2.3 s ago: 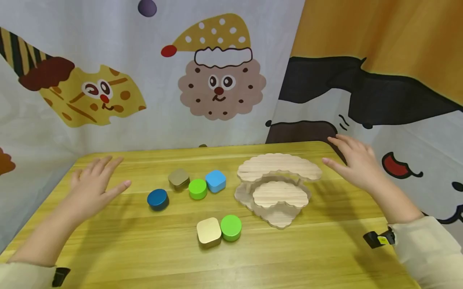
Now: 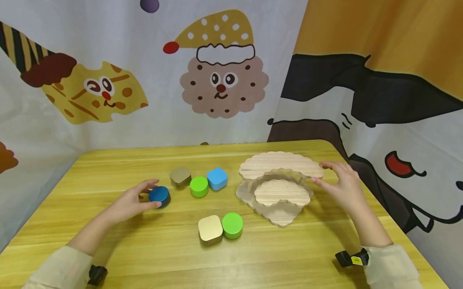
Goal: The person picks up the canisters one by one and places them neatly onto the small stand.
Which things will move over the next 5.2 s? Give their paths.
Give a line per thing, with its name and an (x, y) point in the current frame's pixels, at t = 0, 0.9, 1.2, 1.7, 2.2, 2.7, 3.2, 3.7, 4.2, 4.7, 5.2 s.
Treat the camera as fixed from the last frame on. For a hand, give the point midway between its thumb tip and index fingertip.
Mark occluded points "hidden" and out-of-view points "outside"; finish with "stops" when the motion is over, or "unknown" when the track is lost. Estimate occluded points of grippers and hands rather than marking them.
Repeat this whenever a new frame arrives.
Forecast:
dark blue round canister: (160, 197) (160, 197) (160, 196) (160, 193) (163, 189) (170, 189) (184, 188) (205, 191) (223, 191) (246, 193) (267, 194)
left hand: (160, 192) (160, 195) (160, 195) (160, 192) (163, 187) (172, 187) (187, 187) (207, 190) (226, 190) (250, 193) (271, 192)

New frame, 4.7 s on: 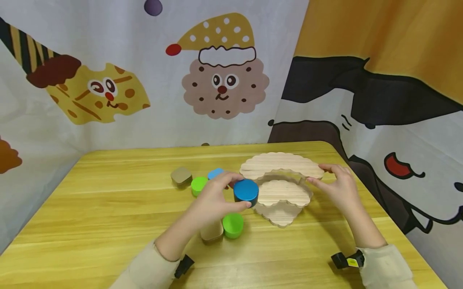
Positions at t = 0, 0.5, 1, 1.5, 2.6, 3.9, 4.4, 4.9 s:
dark blue round canister: (246, 193) (267, 193) (283, 179) (297, 170) (311, 162) stops
left hand: (250, 193) (271, 192) (287, 179) (301, 168) (315, 159) (319, 159) (319, 158) (321, 155)

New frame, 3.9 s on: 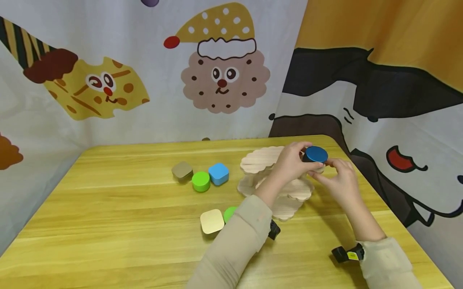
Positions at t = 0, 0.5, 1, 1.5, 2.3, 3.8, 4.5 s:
left hand: (321, 154) (321, 152) (323, 150) (320, 167) (265, 188) (216, 218) (216, 224)

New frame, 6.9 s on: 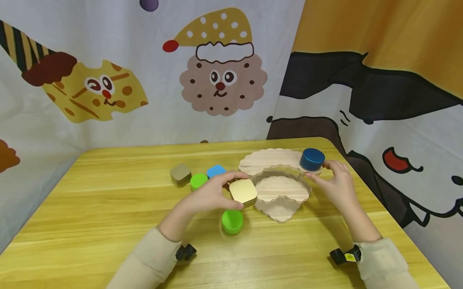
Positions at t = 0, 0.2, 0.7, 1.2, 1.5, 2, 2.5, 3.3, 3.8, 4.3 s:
gold square canister: (244, 193) (250, 189) (266, 177) (281, 164) (284, 153) (288, 145) (290, 146) (291, 149) stops
left hand: (248, 192) (254, 188) (271, 176) (286, 162) (290, 150) (294, 141) (295, 142) (297, 146) (297, 146) (298, 141)

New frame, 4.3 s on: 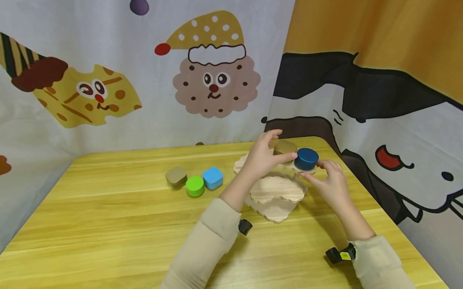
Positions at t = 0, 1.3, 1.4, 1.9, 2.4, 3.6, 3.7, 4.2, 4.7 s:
green round canister: (229, 223) (229, 223) (229, 223) (229, 223) (229, 223) (228, 224) (228, 224) (230, 219) (230, 208)
left hand: (291, 142) (251, 173) (247, 176) (238, 193) (236, 208) (231, 223) (231, 222) (233, 217) (234, 206)

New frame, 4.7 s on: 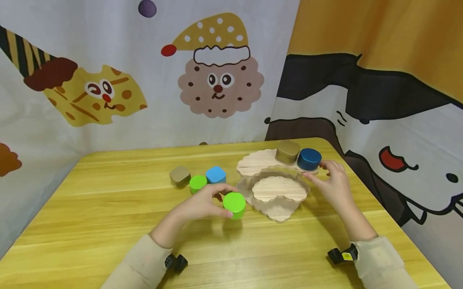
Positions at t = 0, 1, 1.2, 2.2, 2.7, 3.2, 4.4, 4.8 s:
green round canister: (234, 206) (247, 167) (252, 159) (263, 150) stops
left hand: (237, 204) (251, 164) (255, 155) (267, 146) (269, 148) (268, 147) (222, 157) (200, 161)

